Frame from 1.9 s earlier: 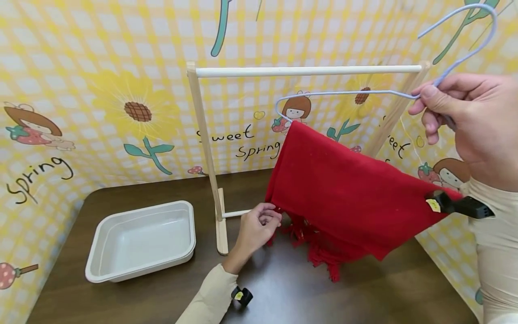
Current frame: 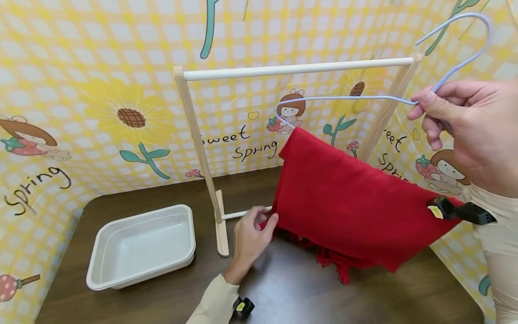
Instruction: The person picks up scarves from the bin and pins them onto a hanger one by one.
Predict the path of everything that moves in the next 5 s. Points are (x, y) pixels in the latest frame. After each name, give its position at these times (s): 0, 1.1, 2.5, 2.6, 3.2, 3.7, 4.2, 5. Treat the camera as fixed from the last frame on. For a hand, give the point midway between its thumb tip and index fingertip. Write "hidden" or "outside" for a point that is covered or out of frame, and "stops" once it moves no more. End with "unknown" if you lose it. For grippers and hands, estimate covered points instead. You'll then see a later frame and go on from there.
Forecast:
red fringed scarf: (353, 203) (340, 218) (322, 226) (323, 226) (321, 224) (319, 228) (314, 224) (330, 232)
light blue wire hanger: (408, 102) (379, 125) (376, 134) (378, 133) (367, 140) (352, 150) stops
left hand: (265, 213) (289, 202) (270, 199) (270, 206) (275, 198) (278, 185) (269, 187) (315, 199)
right hand: (405, 103) (376, 129) (372, 137) (372, 137) (363, 144) (346, 154) (347, 155) (343, 151)

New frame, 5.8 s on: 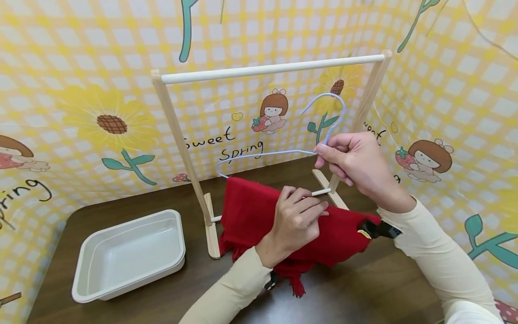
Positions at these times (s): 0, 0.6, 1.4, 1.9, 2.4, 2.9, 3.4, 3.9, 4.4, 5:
red fringed scarf: (287, 229) (288, 235) (280, 231) (278, 231) (293, 238) (295, 221) (304, 214) (309, 199) (320, 191) (334, 188)
light blue wire hanger: (312, 153) (293, 162) (297, 160) (289, 167) (297, 160) (318, 140) (329, 128) (349, 107) (362, 94) (373, 90)
left hand: (317, 203) (307, 192) (327, 218) (324, 215) (288, 201) (219, 197) (215, 222) (220, 230) (233, 236) (249, 239)
right hand: (309, 156) (292, 166) (293, 162) (285, 169) (294, 162) (315, 145) (329, 132) (346, 110) (361, 92) (374, 89)

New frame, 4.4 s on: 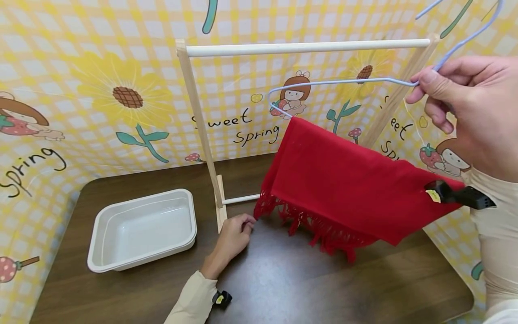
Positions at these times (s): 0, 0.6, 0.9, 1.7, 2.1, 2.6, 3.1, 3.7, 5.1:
red fringed scarf: (346, 187) (361, 185) (370, 189) (378, 192) (380, 195) (381, 196) (381, 196) (378, 200) (377, 206)
light blue wire hanger: (409, 85) (422, 80) (425, 87) (421, 100) (419, 100) (422, 102) (419, 105) (412, 110) (404, 117)
yellow clothespin: hidden (298, 220) (298, 220) (298, 220) (298, 220) (299, 219) (291, 223) hidden (297, 179)
left hand: (244, 222) (261, 226) (267, 227) (276, 215) (281, 213) (291, 216) (276, 223) (282, 220) (288, 178)
right hand: (408, 82) (423, 80) (423, 85) (414, 102) (412, 102) (413, 104) (410, 106) (405, 111) (396, 118)

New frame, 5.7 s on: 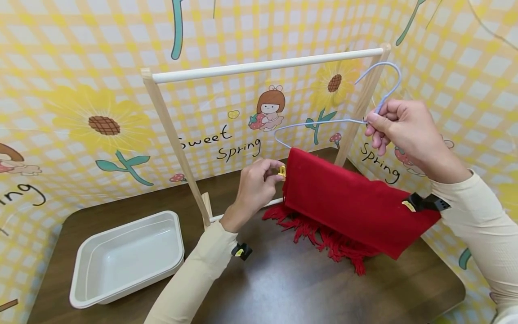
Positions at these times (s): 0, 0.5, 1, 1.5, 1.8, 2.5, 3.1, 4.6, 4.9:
red fringed scarf: (351, 207) (349, 209) (347, 210) (345, 212) (345, 214) (344, 216) (337, 218) (343, 180) (349, 176)
light blue wire hanger: (363, 122) (358, 125) (353, 128) (350, 130) (347, 133) (338, 142) (335, 143) (379, 80) (383, 78)
yellow clothespin: (282, 171) (290, 163) (292, 159) (292, 160) (291, 163) (289, 167) (286, 164) (308, 108) (313, 104)
left hand: (274, 171) (280, 162) (283, 155) (282, 155) (281, 157) (280, 160) (276, 159) (292, 227) (300, 222)
right hand: (356, 124) (354, 127) (349, 130) (347, 133) (344, 135) (335, 144) (331, 145) (376, 79) (379, 77)

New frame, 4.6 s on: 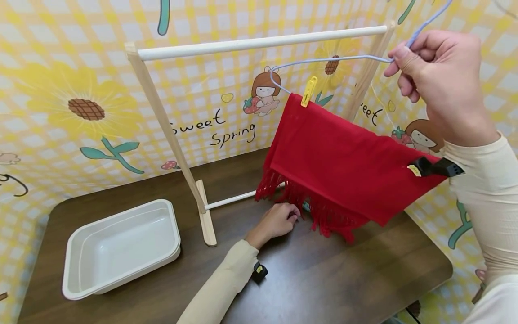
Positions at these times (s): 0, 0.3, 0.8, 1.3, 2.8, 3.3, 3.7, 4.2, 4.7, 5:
red fringed scarf: (344, 167) (349, 164) (349, 166) (348, 173) (348, 189) (345, 191) (344, 191) stops
light blue wire hanger: (386, 60) (390, 58) (382, 68) (377, 79) (363, 96) (358, 101) (355, 105) (353, 109) (347, 111) (346, 110)
yellow clothespin: (308, 91) (314, 87) (313, 94) (312, 103) (304, 122) (300, 127) (300, 128) (300, 131) (295, 133) (295, 134)
light blue clothespin: (307, 207) (307, 208) (305, 213) (301, 212) (297, 235) (287, 235) (282, 236) (282, 229) (299, 215) (307, 209)
left hand: (288, 215) (296, 210) (297, 213) (290, 214) (286, 228) (276, 230) (270, 231) (276, 229) (288, 215) (297, 208)
right hand: (382, 59) (386, 57) (378, 68) (375, 80) (358, 95) (351, 100) (348, 103) (347, 108) (340, 109) (338, 109)

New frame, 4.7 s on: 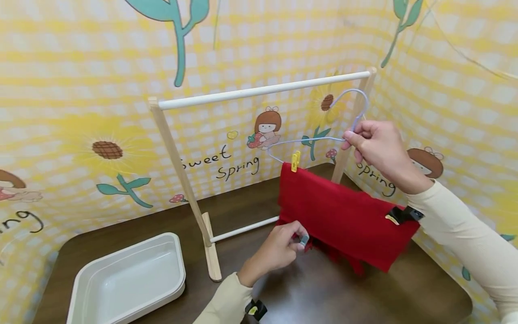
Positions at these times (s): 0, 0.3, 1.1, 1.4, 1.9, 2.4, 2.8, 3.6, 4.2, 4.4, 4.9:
red fringed scarf: (342, 216) (342, 217) (341, 219) (342, 220) (342, 222) (342, 223) (340, 224) (337, 228) (335, 231) (333, 232) (321, 226)
light blue wire hanger: (341, 140) (340, 140) (335, 142) (336, 143) (332, 144) (332, 145) (328, 146) (326, 148) (323, 150) (321, 151) (318, 154)
yellow clothespin: (295, 161) (295, 162) (292, 165) (292, 164) (290, 166) (289, 167) (286, 169) (284, 171) (279, 173) (277, 174) (272, 177)
light blue clothespin: (303, 240) (311, 235) (325, 214) (329, 211) (333, 205) (338, 203) (347, 201) (364, 201) (369, 204) (369, 205) (366, 209)
left hand: (293, 241) (302, 234) (316, 214) (320, 209) (324, 204) (329, 201) (339, 197) (353, 195) (359, 198) (359, 199) (357, 205)
right hand: (334, 139) (333, 139) (329, 140) (328, 141) (327, 143) (326, 144) (323, 146) (322, 148) (318, 149) (316, 150) (314, 155)

